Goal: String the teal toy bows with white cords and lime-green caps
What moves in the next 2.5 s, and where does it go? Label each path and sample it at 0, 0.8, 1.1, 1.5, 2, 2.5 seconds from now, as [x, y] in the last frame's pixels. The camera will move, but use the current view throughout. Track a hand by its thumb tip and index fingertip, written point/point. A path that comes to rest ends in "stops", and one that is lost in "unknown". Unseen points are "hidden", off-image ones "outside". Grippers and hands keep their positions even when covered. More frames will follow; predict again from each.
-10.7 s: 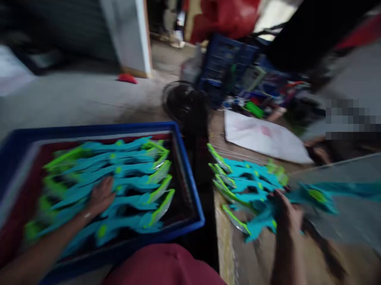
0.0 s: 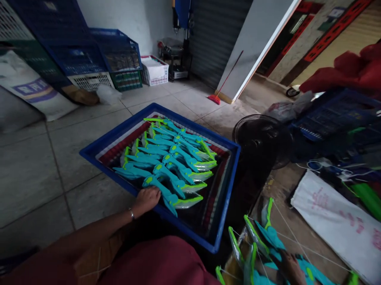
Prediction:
left hand: [159, 191]/[158, 194] [149, 183]/[152, 185] [152, 171]/[155, 174] [151, 179]/[155, 181] [160, 186]/[164, 186] [161, 189]/[164, 187]

